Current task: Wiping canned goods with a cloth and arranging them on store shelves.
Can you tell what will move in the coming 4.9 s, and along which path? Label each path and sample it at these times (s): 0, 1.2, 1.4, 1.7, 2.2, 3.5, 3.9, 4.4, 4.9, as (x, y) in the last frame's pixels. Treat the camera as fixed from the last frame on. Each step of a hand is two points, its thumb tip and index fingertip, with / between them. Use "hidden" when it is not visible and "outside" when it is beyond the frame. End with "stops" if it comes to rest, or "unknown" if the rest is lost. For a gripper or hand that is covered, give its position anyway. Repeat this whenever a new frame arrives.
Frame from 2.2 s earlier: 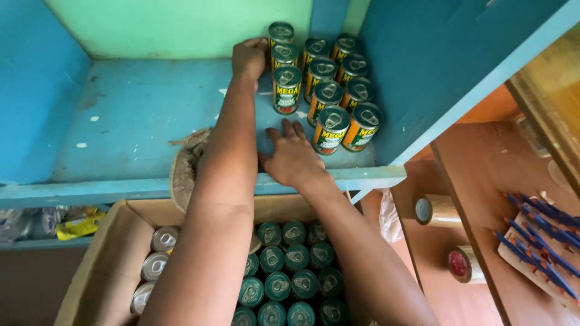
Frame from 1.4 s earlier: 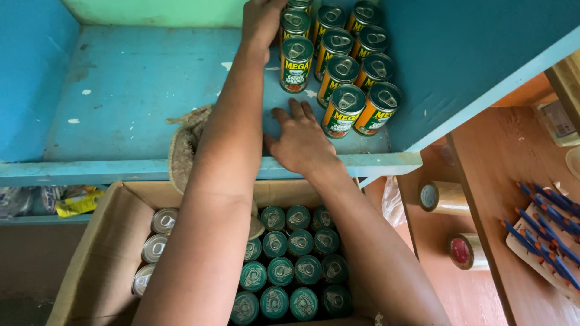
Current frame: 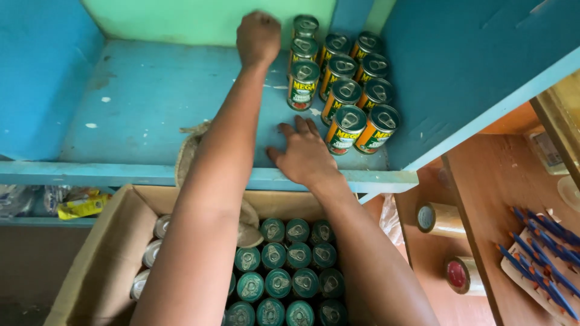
beige cloth: (192, 158) (192, 158) (192, 158) (192, 158) (192, 158) (221, 184) (226, 167) (278, 152) (226, 155)
left hand: (270, 24)/(275, 27) (279, 70)/(291, 66) (281, 101)/(286, 83) (292, 111)/(289, 89) (294, 110)/(288, 85) (215, 144)/(185, 150) (184, 127)/(179, 137) (237, 158)/(241, 157) (236, 153)/(259, 133)
right hand: (271, 151)/(284, 125) (269, 149)/(287, 121) (270, 148)/(289, 123) (270, 148)/(288, 124) (267, 149)/(287, 120) (224, 171)/(240, 155) (267, 145)/(259, 142) (291, 115)/(297, 107) (269, 221)/(265, 221)

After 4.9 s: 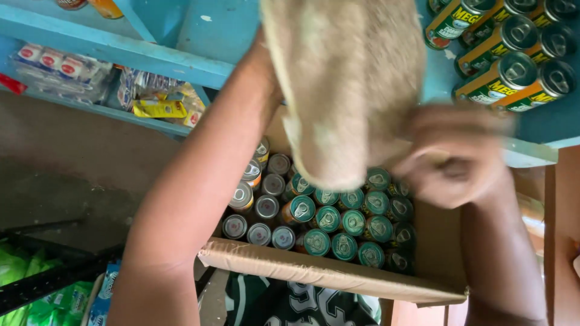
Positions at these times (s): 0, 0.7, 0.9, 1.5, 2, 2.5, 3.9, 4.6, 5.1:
beige cloth: (343, 86) (311, 33) (294, 12) (340, 17) (363, 84) (346, 79) (358, 60) (352, 57) (362, 59)
green and orange Mega sardine can: (298, 211) (298, 209) (299, 199) (434, 29) (452, 74) (425, 75) (396, 90) (390, 93) (387, 110)
left hand: (403, 85)/(413, 67) (340, 145)/(356, 115) (349, 155)/(365, 122) (345, 137)/(358, 103) (440, 101)/(448, 52) (396, 70)/(396, 54) (403, 63)/(388, 34) (394, 55)/(379, 34) (397, 52)/(384, 27)
right hand: (408, 173)/(404, 172) (300, 214)/(303, 196) (314, 213)/(302, 173) (403, 62)/outside (401, 109)/(497, 16) (383, 103)/(454, 36) (369, 126)/(392, 51) (364, 124)/(385, 61) (362, 127)/(376, 90)

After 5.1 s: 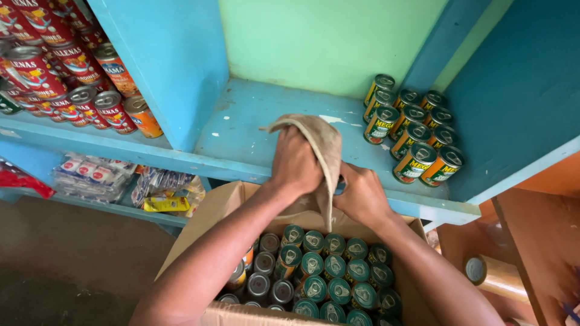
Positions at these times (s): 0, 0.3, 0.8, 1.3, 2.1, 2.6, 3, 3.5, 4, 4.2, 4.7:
beige cloth: (320, 154) (294, 152) (304, 168) (304, 166) (302, 167) (298, 171) (317, 179) (306, 174) (317, 174) (301, 177) (300, 177)
green and orange Mega sardine can: (339, 183) (323, 176) (329, 167) (326, 166) (319, 177) (317, 178) (332, 183) (325, 168) (331, 177) (323, 179) (325, 168)
left hand: (336, 148)/(329, 135) (306, 133)/(298, 128) (316, 132)/(319, 136) (312, 137)/(310, 138) (304, 142)/(297, 140) (295, 139)/(288, 133) (326, 154)/(321, 146) (312, 135)/(318, 141) (318, 141)/(316, 145) (307, 136)/(307, 132) (314, 133)/(322, 146)
right hand: (325, 196)/(331, 171) (325, 200)/(322, 159) (333, 192)/(326, 150) (314, 193)/(325, 149) (319, 198)/(319, 157) (319, 201)/(320, 162) (326, 195)/(331, 174) (310, 196)/(322, 144) (321, 197)/(328, 157) (318, 200)/(322, 161) (325, 191)/(326, 152)

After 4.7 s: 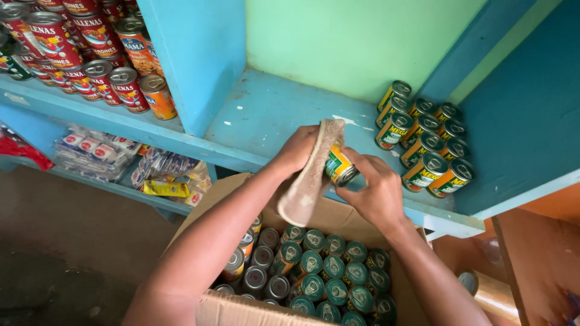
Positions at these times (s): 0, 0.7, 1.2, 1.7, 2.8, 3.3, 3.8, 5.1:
beige cloth: (313, 172) (343, 161) (344, 163) (320, 177) (323, 177) (322, 181) (319, 183) (324, 164)
green and orange Mega sardine can: (340, 166) (353, 176) (353, 177) (351, 158) (351, 173) (353, 175) (354, 174) (377, 154)
left hand: (333, 129)/(339, 143) (345, 146)/(344, 143) (349, 147)/(346, 145) (337, 124)/(348, 138) (346, 129)/(351, 137) (351, 128)/(354, 151) (341, 135)/(341, 153) (339, 119)/(343, 125)
right hand: (337, 189)/(343, 150) (329, 193)/(344, 159) (332, 192)/(345, 164) (333, 179)/(354, 143) (329, 179)/(347, 149) (332, 181)/(346, 152) (332, 181)/(345, 153) (358, 163)/(377, 135)

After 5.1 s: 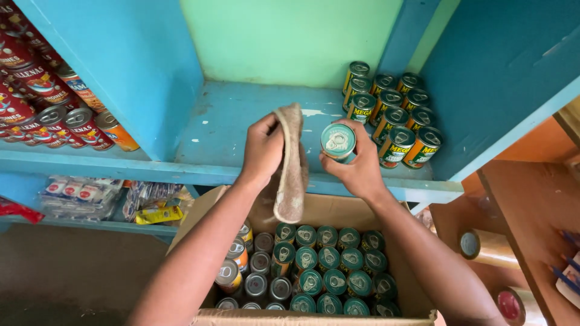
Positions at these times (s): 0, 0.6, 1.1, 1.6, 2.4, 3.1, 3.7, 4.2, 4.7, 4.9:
beige cloth: (289, 166) (312, 160) (315, 165) (316, 167) (312, 170) (309, 170) (315, 170) (297, 160) (309, 173) (297, 167)
left hand: (292, 118)/(299, 123) (314, 145)/(302, 154) (319, 147)/(309, 154) (321, 154)/(312, 159) (318, 145)/(310, 151) (312, 147)/(305, 153) (320, 152)/(314, 160) (302, 138)/(299, 138) (316, 155)/(315, 157) (302, 140)/(300, 143)

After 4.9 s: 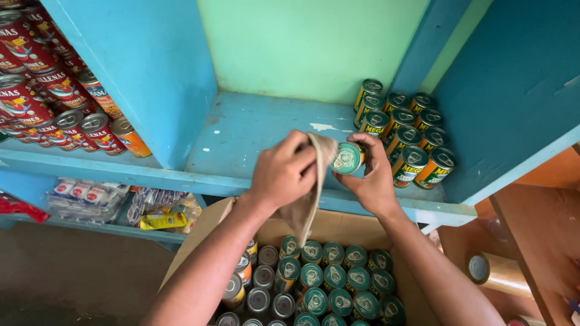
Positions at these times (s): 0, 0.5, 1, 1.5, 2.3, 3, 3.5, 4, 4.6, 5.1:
beige cloth: (311, 184) (313, 179) (324, 192) (332, 203) (305, 174) (306, 176) (305, 176) (306, 177) (317, 178) (314, 179)
left hand: (317, 157)/(315, 160) (314, 156)/(312, 159) (331, 169)/(327, 173) (337, 174)/(332, 181) (303, 145)/(301, 143) (308, 146)/(304, 145) (306, 146)/(303, 145) (306, 143)/(301, 147) (323, 151)/(318, 155) (317, 149)/(316, 149)
right hand: (331, 172)/(351, 139) (327, 179)/(345, 147) (338, 164)/(350, 138) (349, 159)/(350, 139) (338, 163)/(361, 130) (334, 166)/(365, 141) (334, 168)/(364, 140) (331, 168)/(360, 141) (326, 172)/(351, 147) (325, 173)/(347, 148)

